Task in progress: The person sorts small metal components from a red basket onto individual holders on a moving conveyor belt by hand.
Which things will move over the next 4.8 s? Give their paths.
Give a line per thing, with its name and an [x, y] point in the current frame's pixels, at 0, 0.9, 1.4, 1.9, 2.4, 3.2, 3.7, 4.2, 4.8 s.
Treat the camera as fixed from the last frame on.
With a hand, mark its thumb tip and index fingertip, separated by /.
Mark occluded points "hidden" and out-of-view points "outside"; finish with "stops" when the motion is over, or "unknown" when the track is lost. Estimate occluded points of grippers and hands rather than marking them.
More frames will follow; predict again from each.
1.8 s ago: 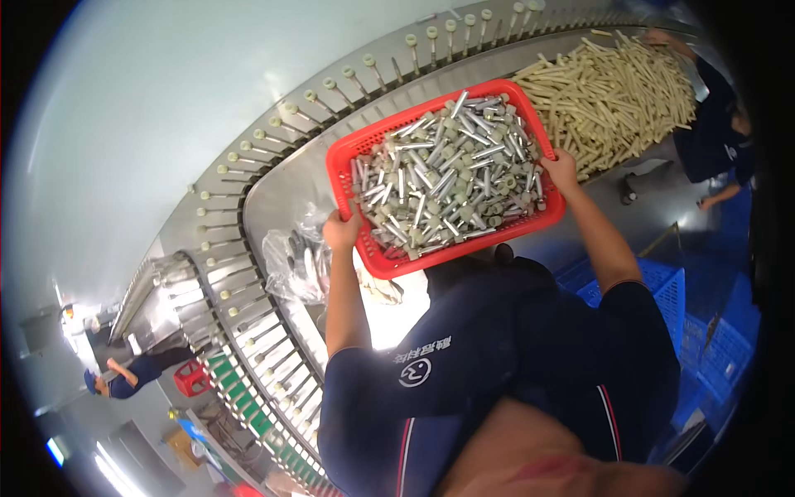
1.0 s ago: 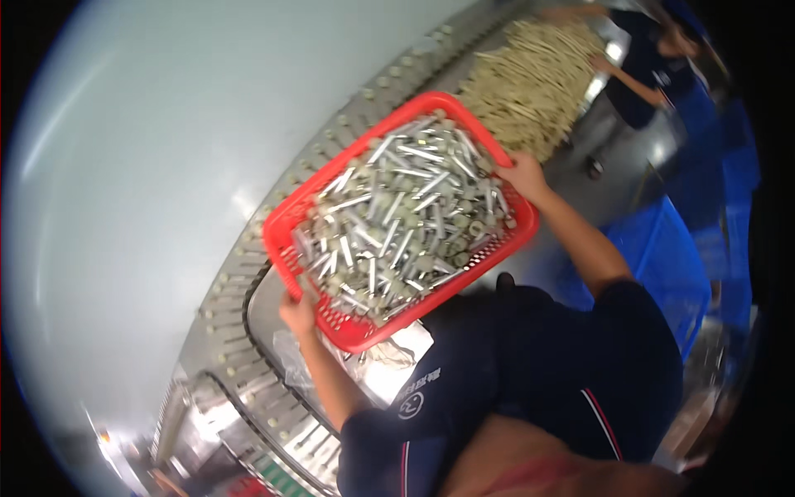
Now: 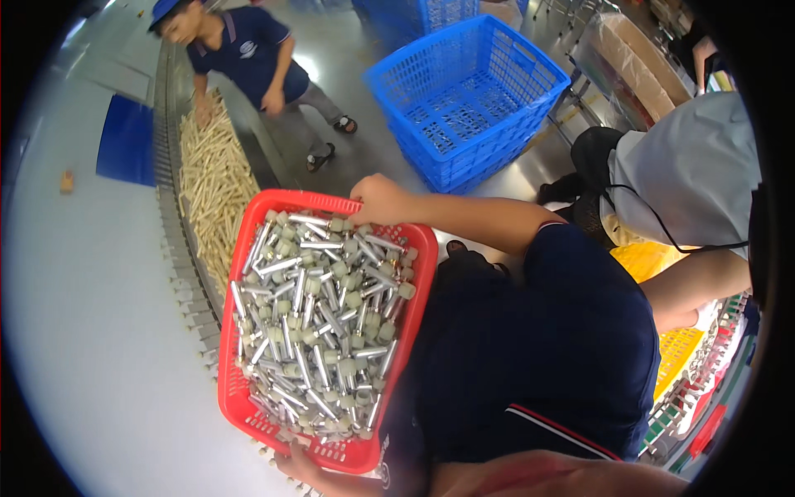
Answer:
red plastic basket: [323, 329] [554, 29] [564, 2] [585, 5] [554, 19] outside outside outside [461, 85]
heap of capped silver tubes: [322, 323] [571, 12] [590, 3] [589, 13] [588, 25] [588, 25] [588, 25] [588, 25] hidden
left hand: [295, 444]/[285, 440] outside outside outside [529, 4]/[528, 10] outside outside outside [540, 28]/[512, 33]
right hand: [354, 223]/[359, 211] [590, 13]/[589, 13] outside outside outside outside outside outside outside

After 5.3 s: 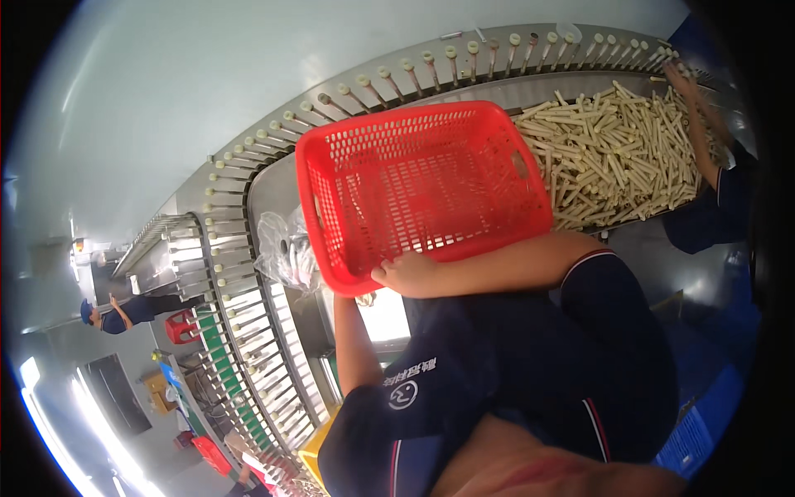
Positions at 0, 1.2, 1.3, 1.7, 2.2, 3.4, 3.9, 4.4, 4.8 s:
small bunch of capped silver tubes: hidden [301, 40] [291, 29] [292, 123] [292, 123] [292, 123] [292, 123] [292, 123] hidden
small bunch of capped silver tubes: hidden [374, 33] [385, 27] [401, 184] stops
small bunch of capped silver tubes: hidden hidden hidden [320, 41] [329, 30] [357, 81] [357, 81] hidden hidden
capped silver tube: hidden hidden hidden hidden hidden [316, 52] [328, 28] [439, 143] [439, 143]
pair of capped silver tubes: hidden hidden hidden hidden hidden [292, 63] [314, 59] [369, 127] [360, 129]
left hand: [335, 243]/[346, 230] [332, 45]/[323, 40] [327, 28]/[321, 24] [331, 83]/[324, 58] [335, 34]/[325, 36] [365, 113]/[361, 90] [318, 49]/[306, 38] [371, 148]/[369, 130] [308, 107]/[296, 97]
right hand: [391, 282]/[390, 275] [340, 31]/[349, 23] [341, 24]/[356, 20] [348, 68]/[335, 44] [363, 54]/[367, 51] [364, 69]/[357, 52] [317, 26]/[324, 22] [346, 68]/[340, 53] [299, 47]/[309, 41]

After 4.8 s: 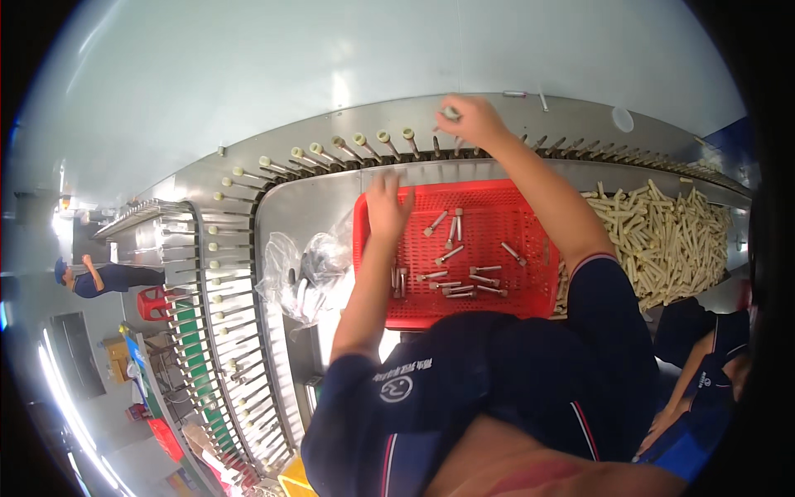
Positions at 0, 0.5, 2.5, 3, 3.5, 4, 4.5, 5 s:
capped silver tube: [453, 122] [480, 244] hidden hidden hidden hidden hidden hidden
pair of capped silver tubes: [400, 143] [447, 127] hidden hidden hidden hidden hidden hidden
capped silver tube: hidden hidden [413, 127] [476, 210] hidden hidden hidden hidden
pair of capped silver tubes: hidden hidden hidden hidden [391, 123] [442, 128] hidden hidden
capped silver tube: hidden hidden hidden hidden hidden [413, 93] [435, 119] [505, 196]
pair of capped silver tubes: hidden hidden hidden hidden hidden hidden [398, 124] [464, 98]
left hand: [411, 190]/[400, 173] [461, 126]/[447, 120] [413, 144]/[403, 125] [462, 221]/[466, 199] [412, 121]/[399, 104] [450, 133]/[441, 115] [419, 158]/[409, 135] [474, 109]/[469, 100]
right hand: [435, 121]/[444, 113] [489, 213]/[495, 179] [460, 97]/[456, 97] [485, 189]/[485, 181] [441, 98]/[441, 100] [474, 171]/[465, 163] [426, 122]/[431, 111] [502, 199]/[500, 183]

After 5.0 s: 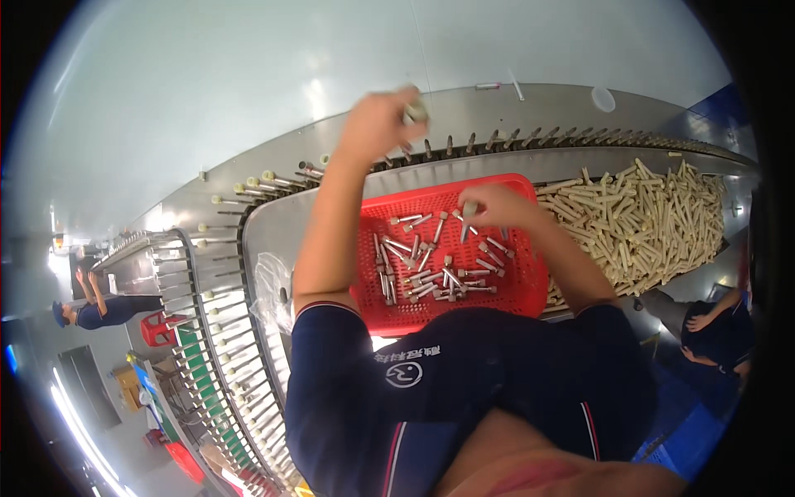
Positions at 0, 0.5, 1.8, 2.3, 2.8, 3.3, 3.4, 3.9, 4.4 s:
capped silver tube: hidden hidden [402, 157] [455, 230] [455, 230] hidden hidden hidden hidden
capped silver tube: hidden hidden hidden hidden [324, 156] [372, 267] hidden hidden hidden
left hand: [422, 133]/[417, 124] [403, 211]/[392, 192] [367, 150]/[365, 146] [397, 273]/[397, 255] [329, 148]/[313, 154] [372, 276]/[368, 263] [332, 238]/[320, 225] [300, 158]/[287, 161] [366, 260]/[360, 234]
right hand: [464, 223]/[462, 206] [402, 139]/[398, 127] [390, 158]/[402, 148] [456, 262]/[447, 224] [366, 132]/[375, 140] [447, 248]/[450, 236] [425, 229]/[426, 219] [316, 162]/[311, 157] [424, 247]/[414, 213]

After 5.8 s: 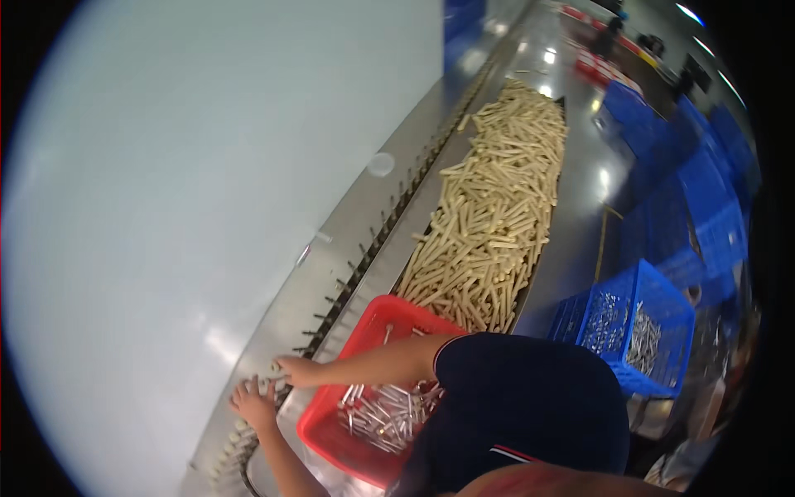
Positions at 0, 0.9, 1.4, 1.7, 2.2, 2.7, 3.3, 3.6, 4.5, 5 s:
pair of capped silver tubes: hidden [295, 355] [238, 324] hidden hidden hidden hidden hidden hidden hidden
capped silver tube: hidden hidden hidden hidden hidden hidden [323, 286] [311, 300] hidden hidden
left hand: [272, 375]/[255, 365] [304, 356]/[282, 344] [251, 319]/[240, 321] [336, 362]/[324, 335] [321, 327]/[314, 329] [365, 347]/[361, 335] [313, 307]/[301, 297] [315, 304]/[299, 297] [306, 333]/[294, 325] [340, 377]/[330, 360]
right hand: [286, 368]/[275, 356] [320, 338]/[306, 316] [283, 303]/[276, 302] [333, 309]/[322, 300] [323, 327]/[318, 313] [410, 365]/[394, 353] [330, 298]/[315, 282] [321, 294]/[307, 276] [309, 320]/[299, 302] [337, 344]/[325, 336]

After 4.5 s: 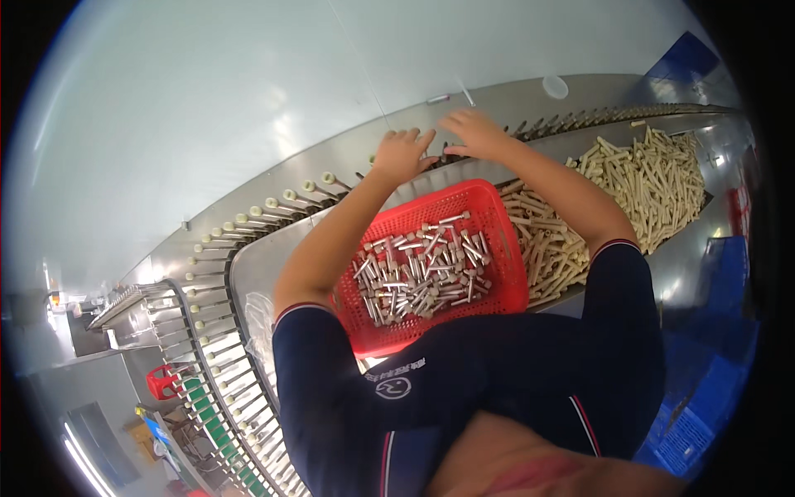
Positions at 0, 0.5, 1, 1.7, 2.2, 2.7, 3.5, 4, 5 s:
capped silver tube: hidden hidden hidden hidden hidden hidden [353, 185] [388, 163] hidden
left hand: [434, 158]/[427, 144] [440, 221]/[439, 199] [375, 299]/[371, 289] [360, 312]/[359, 305] [359, 324]/[357, 317] [355, 319]/[354, 313] [342, 338]/[339, 331] [351, 333]/[348, 324] [500, 131]/[487, 124]
right hand: [448, 148]/[451, 125] [466, 186]/[457, 172] [406, 146]/[412, 139] [401, 219]/[402, 190] [391, 195]/[390, 171] [375, 177]/[380, 160] [361, 170]/[372, 147] [394, 177]/[406, 160] [491, 194]/[489, 201]

